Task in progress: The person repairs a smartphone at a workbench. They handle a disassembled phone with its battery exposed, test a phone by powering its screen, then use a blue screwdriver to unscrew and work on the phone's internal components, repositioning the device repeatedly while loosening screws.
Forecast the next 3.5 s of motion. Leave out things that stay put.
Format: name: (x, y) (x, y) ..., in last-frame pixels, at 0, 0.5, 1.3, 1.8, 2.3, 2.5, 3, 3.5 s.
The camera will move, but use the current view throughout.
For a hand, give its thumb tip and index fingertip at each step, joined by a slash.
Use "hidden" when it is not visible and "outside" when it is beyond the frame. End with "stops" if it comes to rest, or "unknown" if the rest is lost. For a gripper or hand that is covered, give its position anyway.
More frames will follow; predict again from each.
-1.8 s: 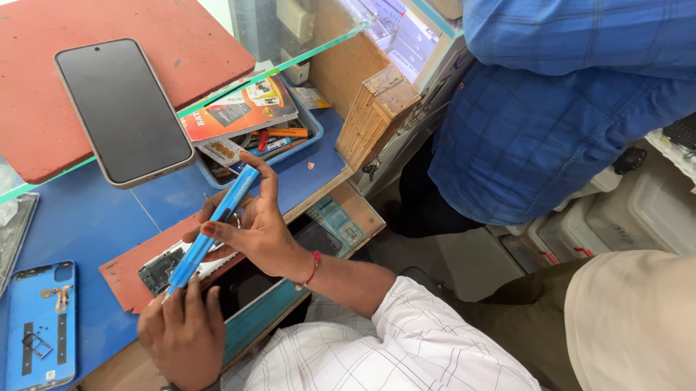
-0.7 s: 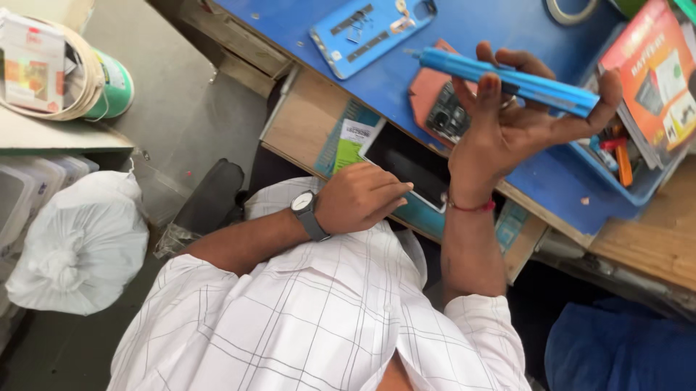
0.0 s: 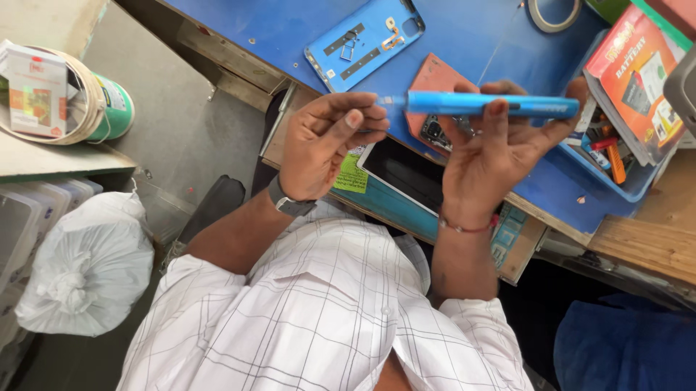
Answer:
blue electric screwdriver: (487, 105) (511, 172) (528, 202) (523, 220) (532, 229) (554, 234) (584, 217) (572, 143)
left hand: (356, 120)/(371, 103) (419, 164)/(430, 162) (408, 159)/(416, 154) (389, 167)/(392, 162) (379, 131)/(383, 132) (393, 141)/(392, 146) (441, 211)/(464, 171) (437, 200)/(457, 168)
right hand: (499, 103)/(577, 86) (537, 176)/(585, 154) (535, 202)/(610, 202) (517, 221)/(599, 221) (538, 235)/(603, 232) (570, 243)/(632, 245) (561, 204)/(674, 244) (542, 130)/(666, 157)

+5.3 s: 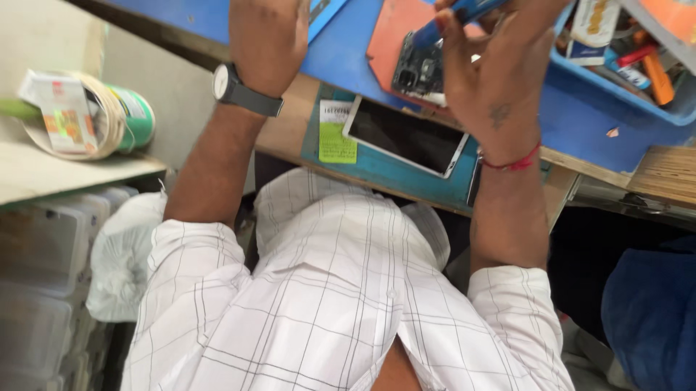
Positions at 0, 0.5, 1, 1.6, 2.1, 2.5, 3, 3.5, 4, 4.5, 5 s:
blue electric screwdriver: (462, 11) (498, 32) (545, 130) (531, 189) (518, 191) (512, 194) (565, 183) (518, 123) (527, 109) (508, 77) (493, 54)
right hand: (447, 15)/outside (464, 31)/outside (529, 125)/(657, 108) (529, 190)/(640, 195) (511, 195)/(618, 200) (499, 196)/(601, 204) (549, 176)/(679, 224) (488, 117)/(624, 130) (496, 104)/(627, 118) (478, 72)/(571, 56) (466, 47)/(544, 19)

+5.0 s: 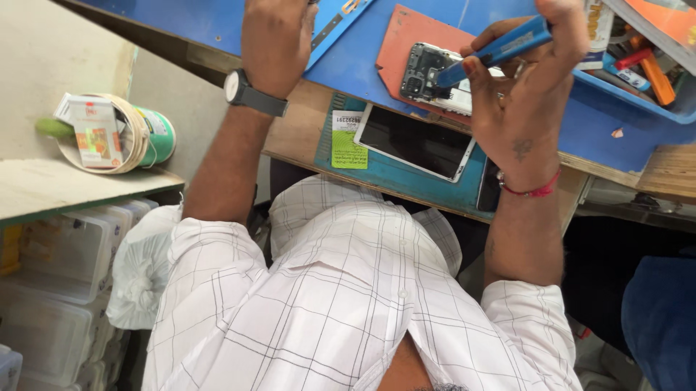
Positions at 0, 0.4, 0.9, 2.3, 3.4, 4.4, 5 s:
blue electric screwdriver: (492, 54) (489, 73) (539, 158) (544, 213) (494, 99) (545, 116) (550, 151)
left hand: (317, 8)/outside (325, 9)/outside (367, 91)/(374, 85) (422, 147)/(407, 136) (437, 162)/(446, 124) (403, 128)/(420, 124) (409, 137)/(418, 128)
right hand: (467, 51)/(536, 17) (461, 80)/(533, 33) (522, 158)/(639, 146) (535, 210)/(656, 266) (467, 99)/(570, 84) (552, 114)/(660, 95) (545, 153)/(675, 160)

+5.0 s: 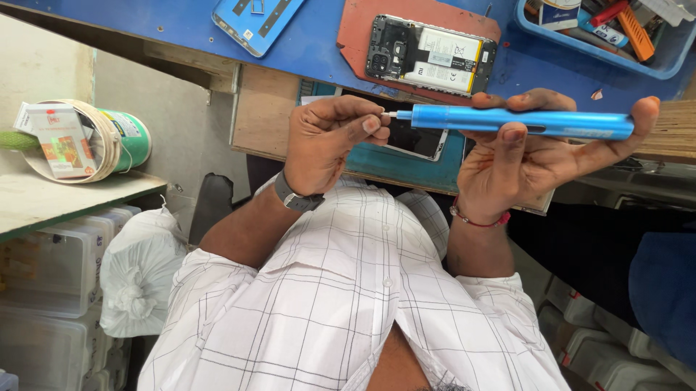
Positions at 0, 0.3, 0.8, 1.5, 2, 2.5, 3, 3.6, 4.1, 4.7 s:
blue electric screwdriver: (515, 122) (510, 124) (502, 122) (453, 73) (446, 71) (408, 39) (403, 34) outside outside (424, 29)
left hand: (369, 120)/(377, 108) (369, 123)/(378, 111) (374, 126)/(381, 116) (394, 138)/(376, 141) (393, 140)/(375, 141) (351, 82)/(336, 71) outside outside outside (343, 42)/(338, 34)
right hand: (509, 124)/(644, 121) (502, 125)/(640, 125) (497, 122)/(625, 114) (426, 73)/(527, 49) (423, 71)/(514, 48) (382, 41)/outside (379, 37)/outside outside outside (409, 26)/outside

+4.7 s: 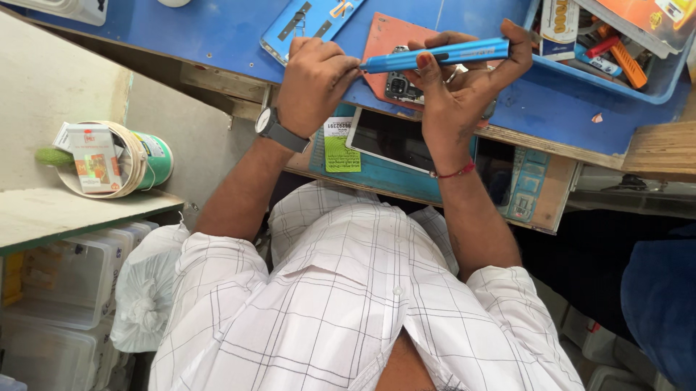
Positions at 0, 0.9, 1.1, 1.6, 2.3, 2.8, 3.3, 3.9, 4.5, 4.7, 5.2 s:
blue electric screwdriver: (435, 56) (431, 72) (458, 110) (462, 163) (461, 172) (467, 180) (497, 185) (616, 197) (534, 174) (526, 150) (485, 113)
left hand: (362, 70)/(358, 62) (312, 96)/(319, 87) (329, 121)/(348, 119) (363, 141)/(371, 141) (346, 144)/(350, 144) (355, 146)/(352, 153) (370, 146)/(379, 137) (320, 103)/(325, 119) (382, 159)/(390, 137) (395, 179)/(404, 150) (387, 146)/(384, 133)
right hand: (422, 54)/(500, 29) (417, 72)/(494, 50) (452, 108)/(537, 91) (461, 165)/(525, 154) (459, 177)/(531, 167) (463, 183)/(534, 177) (502, 187)/(581, 185) (655, 210)/outside (523, 172)/(628, 184) (505, 149)/(622, 164) (460, 113)/(554, 108)

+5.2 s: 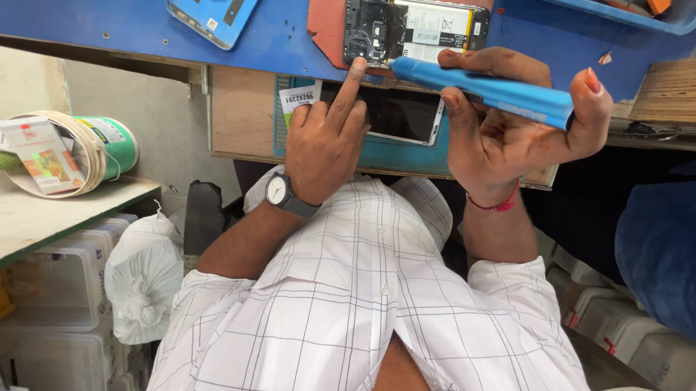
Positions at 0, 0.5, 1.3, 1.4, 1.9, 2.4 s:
blue electric screwdriver: (478, 88) (473, 57) (447, 16) (440, 16) outside outside
left hand: (361, 119)/(355, 105) (372, 117)/(361, 102) (373, 121)/(348, 132) (372, 122)/(347, 133) (359, 119)/(342, 105) (279, 16)/outside
right hand: (446, 85)/(575, 84) (438, 54)/(565, 39) (419, 24)/outside (412, 25)/outside outside outside

